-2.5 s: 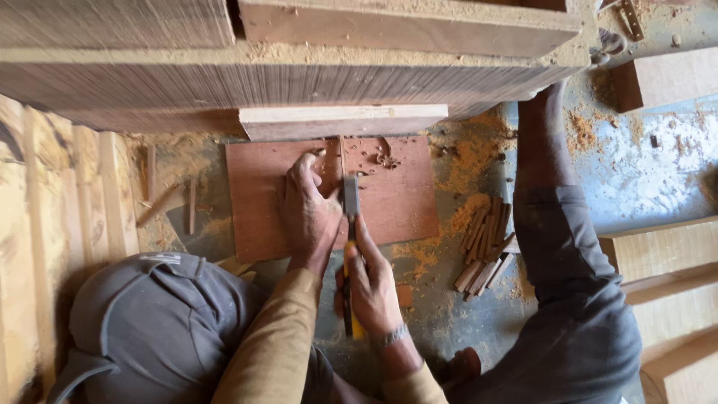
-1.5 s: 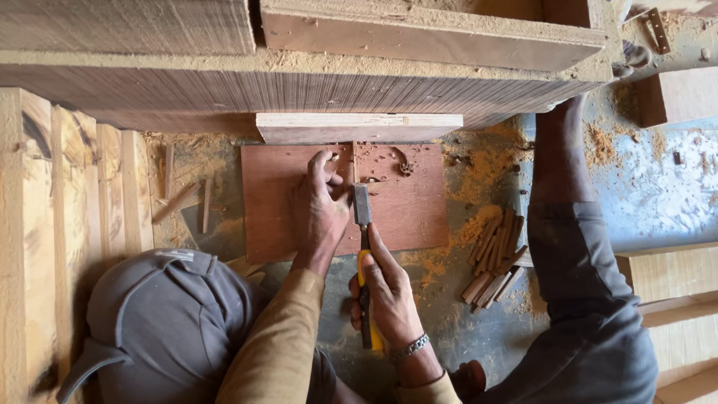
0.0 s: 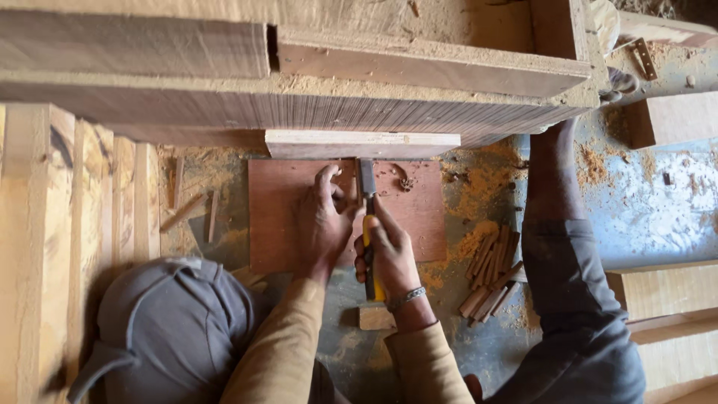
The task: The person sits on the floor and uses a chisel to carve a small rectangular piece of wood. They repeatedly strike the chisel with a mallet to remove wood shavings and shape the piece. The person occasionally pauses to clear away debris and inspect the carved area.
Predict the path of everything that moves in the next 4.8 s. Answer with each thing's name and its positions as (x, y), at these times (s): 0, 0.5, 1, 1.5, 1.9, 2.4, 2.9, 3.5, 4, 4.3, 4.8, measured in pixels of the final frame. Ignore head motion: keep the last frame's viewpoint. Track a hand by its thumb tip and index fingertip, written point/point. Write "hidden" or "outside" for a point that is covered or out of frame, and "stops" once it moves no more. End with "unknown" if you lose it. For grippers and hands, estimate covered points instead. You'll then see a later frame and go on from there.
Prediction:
chisel with yellow and black handle: (370, 228) (386, 276) (377, 278) (377, 278) (374, 278) (372, 278) (369, 277) (391, 271) (372, 275) (365, 267) (382, 273)
right hand: (372, 222)/(375, 198) (388, 279)/(397, 238) (376, 277)/(383, 242) (376, 277)/(385, 243) (372, 278)/(382, 241) (366, 279)/(381, 242) (362, 275)/(379, 239) (391, 268)/(401, 234) (370, 272)/(383, 239) (363, 264)/(375, 231) (383, 272)/(392, 235)

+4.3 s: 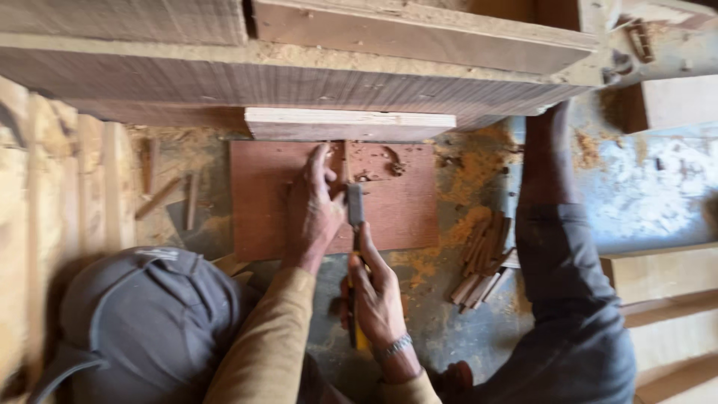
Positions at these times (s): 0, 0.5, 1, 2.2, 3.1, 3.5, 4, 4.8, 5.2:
chisel with yellow and black handle: (356, 261) (373, 268) (356, 228) (418, 251) (367, 276) (357, 266) (357, 253) (385, 227) (416, 257)
left hand: (349, 191)/(323, 145) (355, 195)/(325, 147) (349, 193)/(323, 147) (345, 192)/(338, 186) (350, 201)/(330, 171) (347, 196)/(324, 160) (349, 194)/(322, 158) (351, 198)/(335, 170) (351, 189)/(339, 181)
right hand: (353, 259)/(366, 225) (374, 267)/(383, 228) (354, 224)/(362, 194) (420, 246)/(432, 212) (367, 272)/(372, 235) (354, 263)/(367, 230) (356, 246)/(367, 215) (402, 210)/(383, 193) (423, 255)/(426, 220)

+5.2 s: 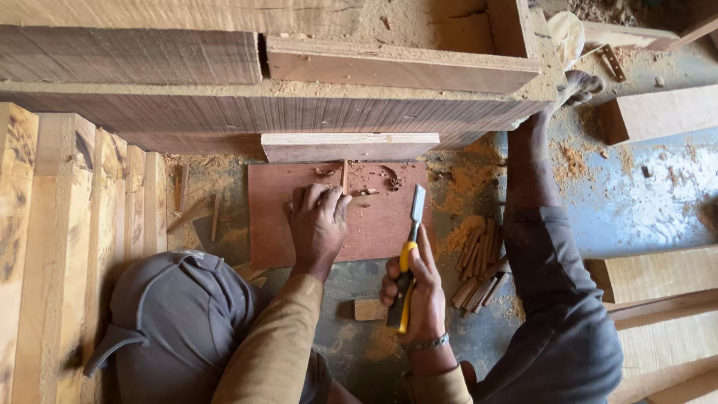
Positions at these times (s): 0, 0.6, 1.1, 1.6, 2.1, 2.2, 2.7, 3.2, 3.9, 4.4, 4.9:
chisel with yellow and black handle: (409, 254) (380, 271) (367, 274) (365, 272) (364, 273) (353, 273) (371, 254) (364, 273) (348, 271) (366, 264) (356, 243)
left hand: (351, 197)/(340, 190) (360, 209)/(332, 183) (351, 208)/(324, 170) (350, 203)/(324, 169) (347, 205)/(320, 167) (348, 203)/(318, 165) (359, 213)/(318, 166) (353, 209)/(319, 164) (349, 202)/(315, 161) (354, 207)/(313, 157) (349, 210)/(315, 159)
right hand: (415, 250)/(418, 221) (376, 272)/(385, 236) (367, 273)/(373, 242) (364, 270)/(368, 240) (363, 268)/(370, 242) (349, 267)/(362, 241) (367, 235)/(377, 209) (363, 267)/(369, 238) (346, 265)/(358, 238) (364, 256)/(372, 230) (354, 232)/(359, 208)

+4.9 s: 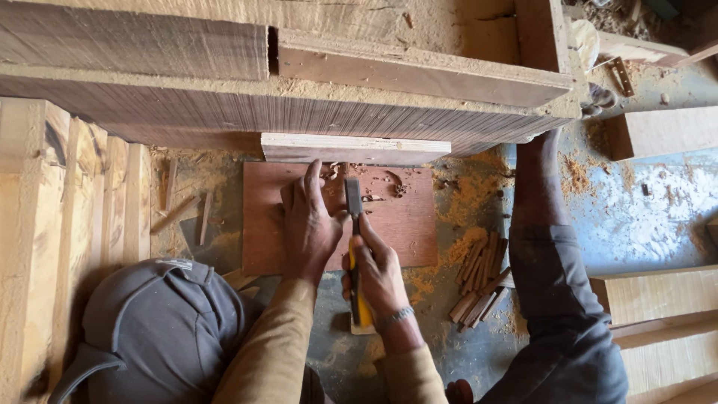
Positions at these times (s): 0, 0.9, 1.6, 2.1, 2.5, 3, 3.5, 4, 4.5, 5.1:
chisel with yellow and black handle: (357, 249) (356, 238) (354, 234) (395, 249) (412, 319) (407, 310) (395, 307) stops
thin wooden strip: (346, 180) (342, 185) (344, 186) (346, 190) (340, 171) (344, 222) (339, 207) (346, 207) (349, 206) (362, 208)
left hand: (350, 214)/(317, 159) (347, 211)/(315, 165) (350, 209)/(316, 161) (352, 213)/(328, 168) (320, 171)/(320, 160) (336, 203)/(349, 194) (328, 199)/(345, 190) (342, 207)/(352, 190) (349, 210)/(351, 199) (363, 194)/(367, 177)
right hand: (356, 239)/(360, 212) (354, 226)/(355, 200) (353, 221)/(356, 199) (411, 240)/(404, 214) (417, 310)/(413, 275) (409, 308)/(408, 268) (391, 310)/(395, 268) stops

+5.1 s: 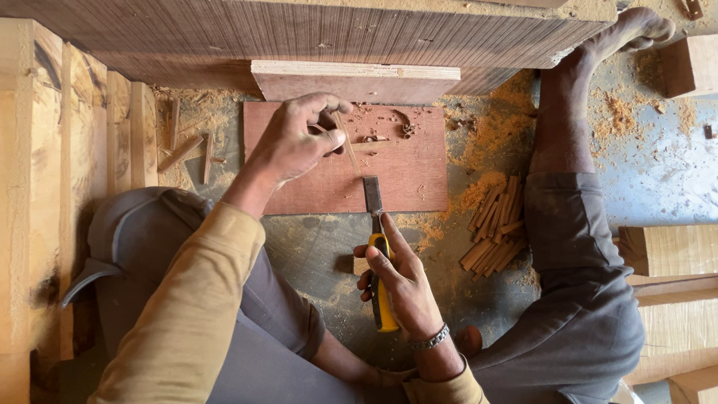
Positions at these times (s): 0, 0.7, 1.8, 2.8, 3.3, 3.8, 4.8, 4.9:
chisel with yellow and black handle: (378, 249) (378, 245) (377, 245) (383, 230) (380, 235) (377, 244) stops
thin wooden strip: (348, 146) (350, 133) (355, 138) (351, 138) (348, 139) (341, 135) (355, 132) (357, 132)
left hand: (348, 130)/(353, 112) (343, 123)/(359, 95) (346, 121)/(356, 104) (350, 124)/(355, 101) (346, 115)/(358, 100) (336, 109)/(349, 101) (348, 149)/(339, 148) (352, 154)/(341, 154)
right hand: (371, 249)/(385, 214) (370, 248)/(384, 212) (368, 248)/(381, 214) (438, 258)/(391, 207) (432, 251)/(392, 209) (389, 254)/(387, 223) (376, 255)/(383, 222) (375, 253)/(383, 221)

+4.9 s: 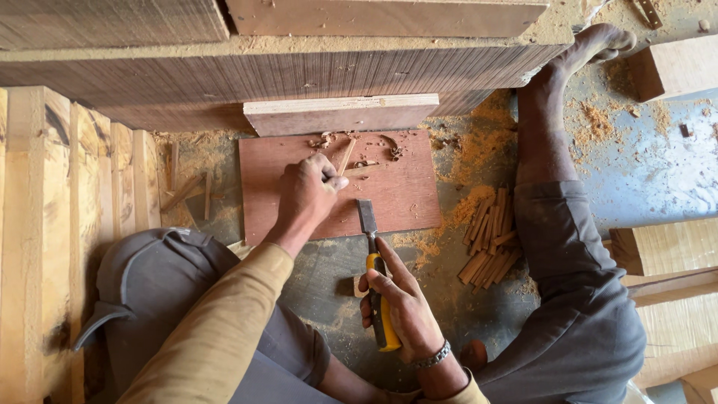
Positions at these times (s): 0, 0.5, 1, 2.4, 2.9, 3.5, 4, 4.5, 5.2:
chisel with yellow and black handle: (375, 268) (372, 269) (379, 263) (392, 231) (391, 236) (377, 241) (368, 244) (364, 247) (355, 245)
left hand: (343, 179)/(333, 180) (357, 180)/(335, 175) (358, 181)/(338, 169) (359, 182)/(337, 170) (358, 182)/(336, 168) (359, 177)/(335, 159) (353, 177)/(333, 156) stops
right hand: (373, 272)/(378, 241) (368, 273)/(378, 242) (377, 267)/(381, 238) (384, 240)/(399, 204) (381, 246)/(394, 209) (370, 247)/(382, 207) (365, 244)/(373, 210) (360, 249)/(373, 214) (350, 246)/(367, 211)

